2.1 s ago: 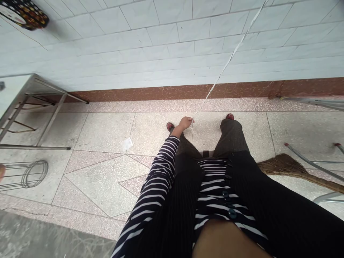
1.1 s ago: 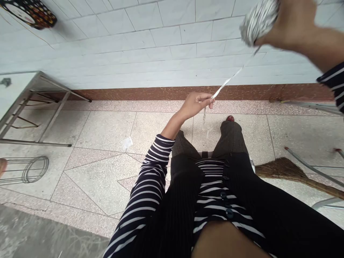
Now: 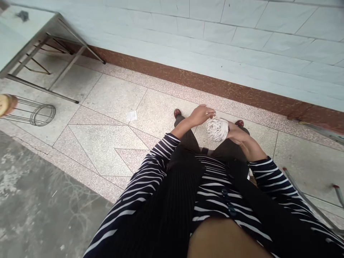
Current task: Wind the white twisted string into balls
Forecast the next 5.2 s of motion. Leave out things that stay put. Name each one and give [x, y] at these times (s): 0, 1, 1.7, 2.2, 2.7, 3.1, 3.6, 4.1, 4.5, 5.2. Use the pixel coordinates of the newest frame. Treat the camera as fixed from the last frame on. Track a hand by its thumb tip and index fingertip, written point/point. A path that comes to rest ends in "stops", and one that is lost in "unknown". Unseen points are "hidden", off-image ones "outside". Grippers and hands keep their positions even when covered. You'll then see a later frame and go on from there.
large white string ball: [217, 130] [219, 132] [218, 125] [211, 136] [218, 120] [216, 124] [215, 118] [196, 103] stops
small white string bundle: hidden hidden hidden hidden hidden hidden hidden [211, 133] [215, 129] [213, 142]
left hand: [215, 114]/[212, 119] [211, 122]/[209, 127] [209, 138]/[203, 142] [207, 121]/[206, 125] [209, 130]/[206, 137] [194, 118]/[192, 125] [204, 128]/[203, 134] [216, 128]/[215, 129] [220, 126]/[216, 131] [208, 138]/[209, 138]
right hand: [216, 137]/[212, 122] [220, 140]/[215, 122] [216, 132]/[219, 119] [215, 143]/[207, 128] [217, 123]/[216, 116] [214, 121]/[215, 122] [215, 108]/[214, 110] [211, 130]/[210, 134] [211, 132]/[213, 134] [210, 140]/[209, 142]

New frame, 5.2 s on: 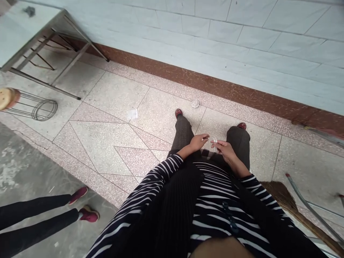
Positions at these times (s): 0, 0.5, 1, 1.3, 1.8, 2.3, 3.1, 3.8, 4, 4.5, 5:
small white string bundle: [214, 143] [218, 119] [211, 133] [219, 121] [220, 137] [216, 119] [201, 117] [211, 135] [214, 137] [213, 139] [214, 127]
left hand: [208, 140]/[210, 139] [213, 132]/[212, 136] [208, 126]/[207, 129] [212, 134]/[212, 137] [213, 136]/[215, 138] [209, 133]/[207, 136] [194, 121]/[196, 124] [208, 137]/[208, 141] [209, 138]/[211, 139] [205, 126]/[206, 128] [208, 131]/[207, 136]
right hand: [211, 142]/[210, 144] [214, 121]/[211, 115] [211, 135]/[205, 134] [216, 124]/[213, 122] [219, 144]/[212, 135] [214, 133]/[207, 115] [201, 133]/[196, 118] [211, 149]/[207, 134] [211, 148]/[208, 137] [212, 148]/[208, 142] [212, 142]/[208, 125]

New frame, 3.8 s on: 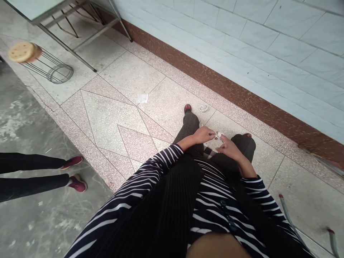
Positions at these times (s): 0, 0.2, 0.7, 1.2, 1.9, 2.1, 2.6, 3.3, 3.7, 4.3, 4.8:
small white string bundle: [218, 135] [221, 137] [221, 138] [223, 128] [228, 123] [225, 124] [221, 132] [226, 127] [239, 125] [222, 136] [222, 133]
left hand: [214, 137]/[213, 141] [215, 138]/[216, 139] [214, 125]/[214, 127] [215, 131]/[213, 135] [216, 130]/[216, 135] [213, 134]/[212, 139] [216, 128]/[216, 132] [224, 130]/[226, 130] [220, 133]/[219, 136] [218, 132]/[217, 137] [223, 132]/[222, 135]
right hand: [214, 148]/[214, 134] [216, 147]/[215, 136] [218, 146]/[215, 141] [217, 142]/[217, 125] [221, 135]/[220, 117] [216, 138]/[220, 119] [215, 139]/[213, 132] [229, 126]/[223, 131] [238, 125]/[229, 120] [217, 142]/[214, 139] [228, 129]/[221, 134]

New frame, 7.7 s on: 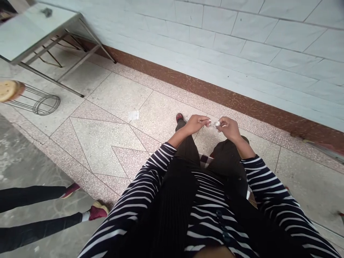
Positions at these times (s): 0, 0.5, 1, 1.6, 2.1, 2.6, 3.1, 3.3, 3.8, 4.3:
small white string bundle: [218, 125] [227, 110] [226, 122] [239, 133] [225, 124] [250, 107] [227, 126] [225, 136] [235, 108] [237, 93]
left hand: [210, 122]/[208, 128] [216, 132]/[211, 138] [218, 133]/[216, 138] [226, 134]/[226, 138] [221, 119]/[217, 125] [216, 126]/[213, 132] [216, 116]/[211, 123] [213, 117]/[211, 123] [213, 123]/[216, 123] [218, 124]/[215, 127]
right hand: [213, 127]/[220, 124] [224, 113]/[231, 113] [227, 125]/[230, 124] [238, 136]/[243, 134] [223, 122]/[230, 119] [248, 111]/[251, 103] [227, 130]/[224, 125] [226, 138]/[223, 135] [233, 110]/[231, 106] [232, 99]/[237, 94]

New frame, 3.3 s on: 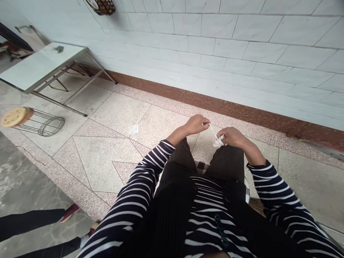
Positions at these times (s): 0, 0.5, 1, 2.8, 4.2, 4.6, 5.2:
small white string bundle: [219, 140] [224, 114] [224, 101] hidden [219, 123] [212, 139] [210, 139]
left hand: [206, 124]/[205, 129] [207, 129]/[210, 129] [210, 130]/[209, 133] [209, 122]/[207, 126] [210, 130]/[208, 135] [212, 134]/[211, 139] [210, 133]/[208, 137]
right hand: [221, 142]/[217, 140] [223, 116]/[221, 113] [220, 107]/[224, 102] unknown

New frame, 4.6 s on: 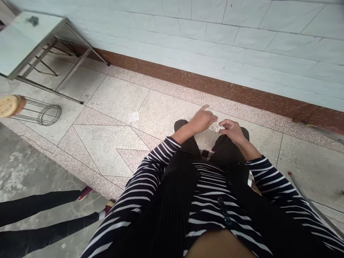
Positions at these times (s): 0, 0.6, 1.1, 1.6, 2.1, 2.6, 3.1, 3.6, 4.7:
small white string bundle: [217, 128] [214, 127] [221, 125] [230, 115] [236, 118] [221, 131] [233, 116] [217, 127] [240, 112]
left hand: [217, 122]/[215, 127] [214, 121]/[212, 125] [216, 124]/[214, 128] [217, 131]/[216, 135] [222, 131]/[219, 137] [214, 127]/[219, 128] [214, 133]/[211, 138] [217, 117]/[217, 123] [222, 131]/[219, 136]
right hand: [215, 127]/[223, 124] [214, 130]/[219, 126] [217, 122]/[225, 121] [226, 117]/[235, 118] [232, 123]/[239, 123] [219, 136]/[223, 132] [229, 119]/[232, 115] [217, 132]/[219, 127] [233, 120]/[243, 117]

